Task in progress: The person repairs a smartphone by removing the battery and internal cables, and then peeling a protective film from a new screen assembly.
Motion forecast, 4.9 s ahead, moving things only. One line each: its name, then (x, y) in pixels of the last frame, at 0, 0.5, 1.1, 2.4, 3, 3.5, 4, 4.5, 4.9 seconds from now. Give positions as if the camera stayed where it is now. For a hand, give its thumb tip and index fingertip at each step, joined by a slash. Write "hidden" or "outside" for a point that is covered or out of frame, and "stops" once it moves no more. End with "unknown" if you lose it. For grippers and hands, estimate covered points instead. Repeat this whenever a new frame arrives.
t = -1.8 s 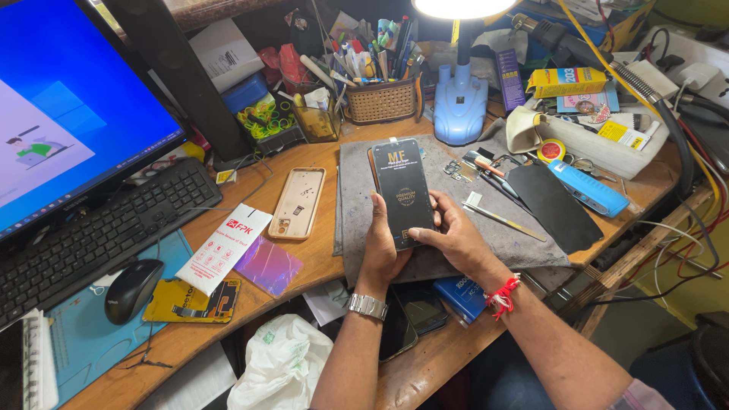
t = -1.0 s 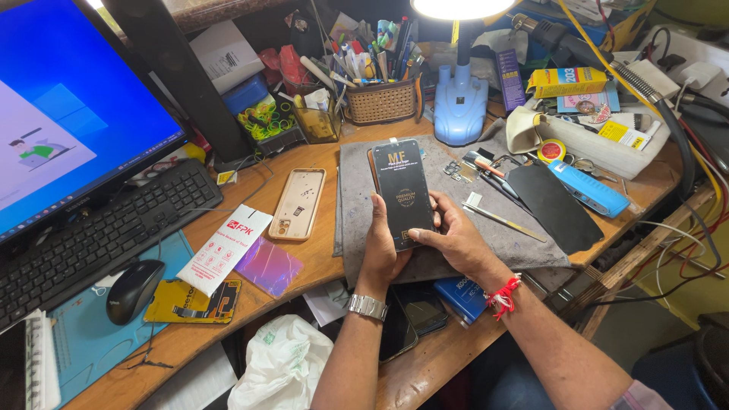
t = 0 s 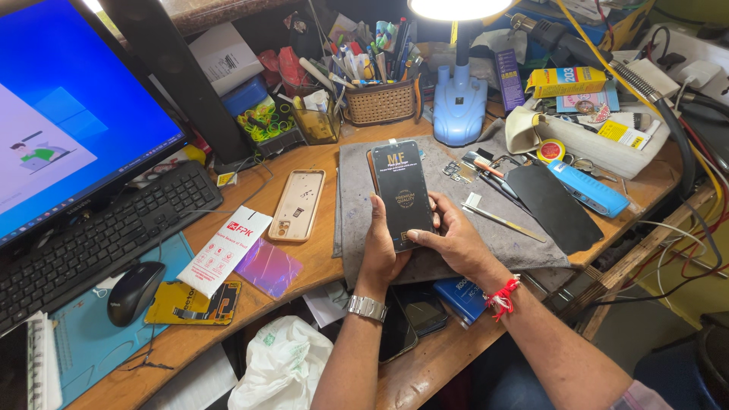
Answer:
right hand: (409, 238)/(413, 196) (413, 227)/(413, 196) (412, 224)/(418, 183) (430, 228)/(437, 192) (405, 247)/(428, 189) (438, 215)/(431, 188) (427, 224)/(428, 191) (405, 243)/(424, 191) (421, 233)/(426, 192)

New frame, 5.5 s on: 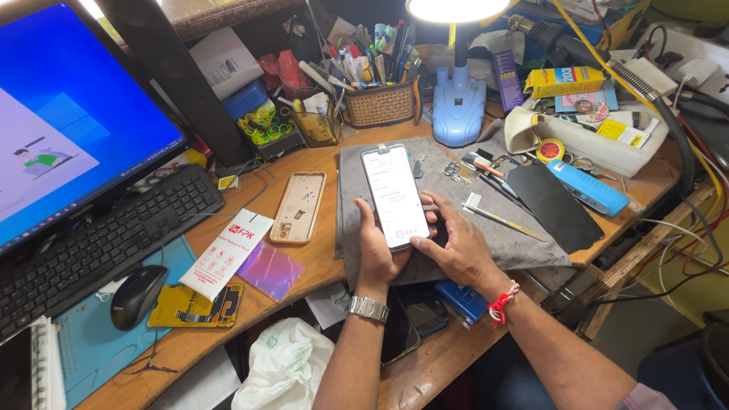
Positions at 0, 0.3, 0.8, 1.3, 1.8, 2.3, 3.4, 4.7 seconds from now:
smartphone body with exposed internals: (394, 197) (394, 197) (396, 196) (425, 182) (403, 206) (405, 210) (407, 211) (398, 213)
white and yellow phone battery: hidden hidden hidden (439, 192) (409, 215) (403, 217) (403, 217) (438, 219)
left hand: (350, 199)/(416, 190) (349, 198)/(414, 190) (353, 201)/(411, 192) (410, 191)/(398, 167) (363, 197)/(407, 186) (368, 196)/(416, 189) (366, 199)/(417, 191) (353, 207)/(400, 190)
right hand: (412, 242)/(426, 193) (413, 236)/(425, 192) (420, 223)/(434, 179) (429, 208)/(429, 185) (417, 223)/(405, 203) (421, 191)/(415, 184) (421, 196)/(415, 191) (462, 181)/(469, 185)

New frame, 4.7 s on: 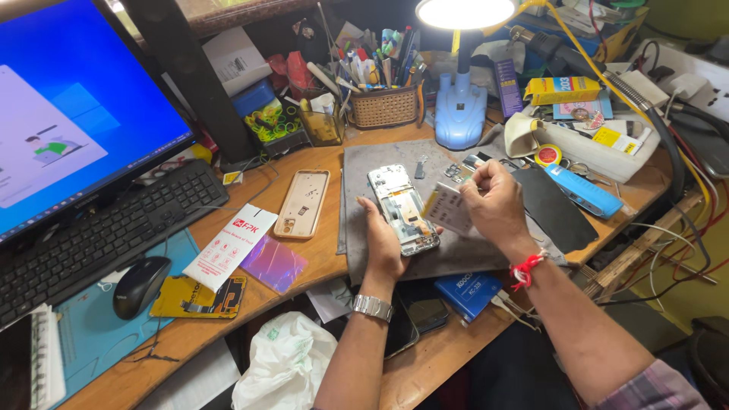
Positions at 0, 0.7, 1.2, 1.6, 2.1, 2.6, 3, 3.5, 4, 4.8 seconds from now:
white and yellow phone battery: (449, 208) (482, 205) stops
left hand: (359, 202)/(405, 187) (361, 200)/(403, 182) (368, 198)/(415, 189) (364, 198)/(414, 187) (368, 200)/(408, 185) (357, 205)/(411, 191) (359, 203)/(402, 183) (369, 201)/(408, 190) (372, 197)/(406, 188) (376, 199)/(407, 192)
right hand: (466, 179)/(473, 184) (398, 195)/(396, 191) (402, 199)/(400, 184) (405, 198)/(404, 186) (407, 198)/(405, 187) (401, 234)/(419, 179) (406, 231)/(429, 177) (402, 234)/(419, 194) (399, 201)/(388, 191) (405, 202)/(394, 193)

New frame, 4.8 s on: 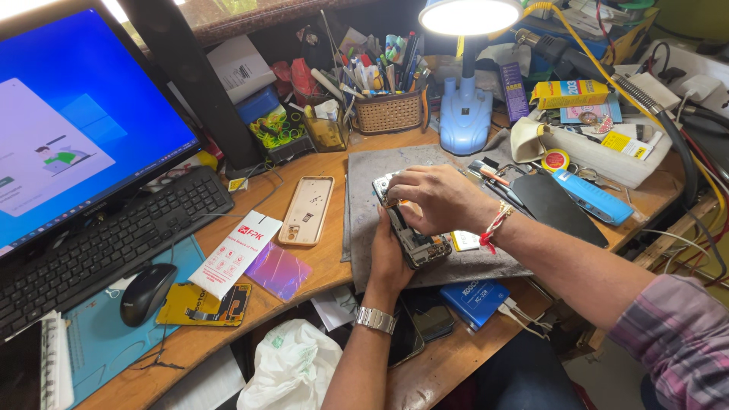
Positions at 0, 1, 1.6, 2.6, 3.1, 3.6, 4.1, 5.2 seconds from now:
smartphone body with exposed internals: (410, 222) (418, 225) (424, 225) (413, 216) (412, 212) (418, 214) (412, 216) (408, 229)
left hand: (378, 206)/(409, 200) (384, 208)/(419, 206) (386, 211)/(430, 208) (383, 212)/(420, 203) (383, 212)/(418, 201) (377, 211)/(407, 193) (381, 214)/(413, 201) (378, 214)/(414, 205)
right hand: (405, 210)/(394, 201) (408, 204)/(401, 196) (420, 206)/(400, 180) (415, 255)/(439, 198) (418, 247)/(435, 193) (422, 251)/(441, 186) (415, 252)/(435, 193) (401, 221)/(401, 218)

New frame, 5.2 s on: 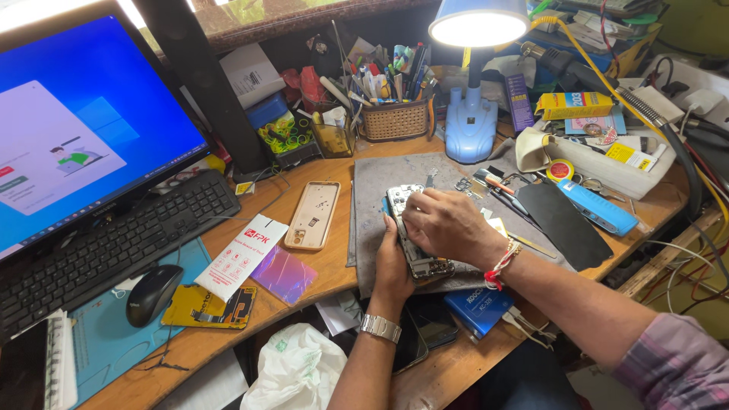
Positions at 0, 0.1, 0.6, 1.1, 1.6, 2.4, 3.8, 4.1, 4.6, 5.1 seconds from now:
smartphone body with exposed internals: (415, 232) (416, 233) (420, 229) (425, 224) (428, 201) (427, 207) (496, 218) stops
new screen assembly: hidden hidden hidden (392, 211) (403, 228) (399, 222) (421, 227) (433, 232) (439, 235) (438, 239)
left hand: (386, 217)/(420, 209) (386, 217)/(420, 209) (386, 220)/(421, 210) (385, 218)/(421, 208) (387, 218)/(419, 205) (401, 219)/(414, 203) (360, 213)/(437, 192) (368, 213)/(455, 193) (377, 219)/(462, 196) (373, 218)/(463, 197)
right hand: (409, 224)/(409, 221) (411, 225)/(414, 222) (424, 226)/(436, 198) (425, 268)/(440, 209) (428, 251)/(452, 194) (429, 254)/(444, 217) (479, 272)/(456, 271) (487, 285)/(465, 277) (478, 281)/(459, 282) (491, 280)/(461, 272)

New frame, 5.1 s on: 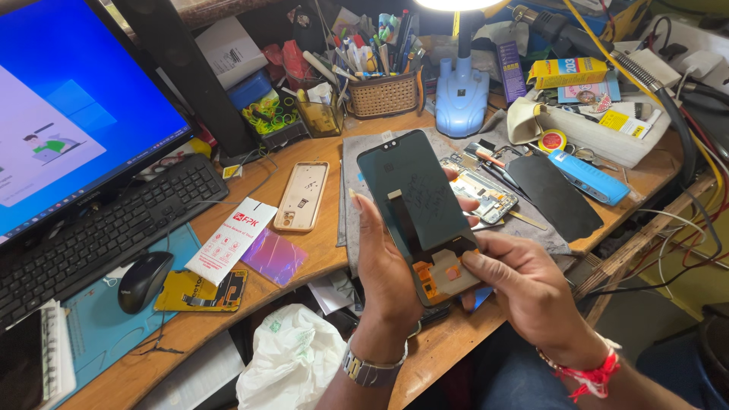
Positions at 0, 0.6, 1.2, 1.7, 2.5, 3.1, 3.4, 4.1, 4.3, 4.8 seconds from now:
new screen assembly: (419, 216) (373, 214) (437, 320) (439, 314) (444, 343) (450, 352) (449, 351) (453, 362) (456, 365) (459, 366)
left hand: (349, 197)/(443, 172) (324, 220)/(367, 169) (411, 306)/(426, 270) (432, 291)/(438, 270) (440, 322)/(441, 297) (448, 328)/(451, 310) (444, 325)/(448, 307) (452, 332)/(453, 321) (454, 336)/(459, 322) (457, 336)/(462, 326)
right hand: (475, 256)/(445, 250) (464, 238)/(452, 200) (463, 256)/(439, 249) (476, 270)/(475, 246) (465, 308)/(457, 299) (463, 307)/(462, 305) (463, 313)/(453, 303) (463, 307)/(460, 302) (458, 300)/(463, 295) (461, 299)/(468, 296)

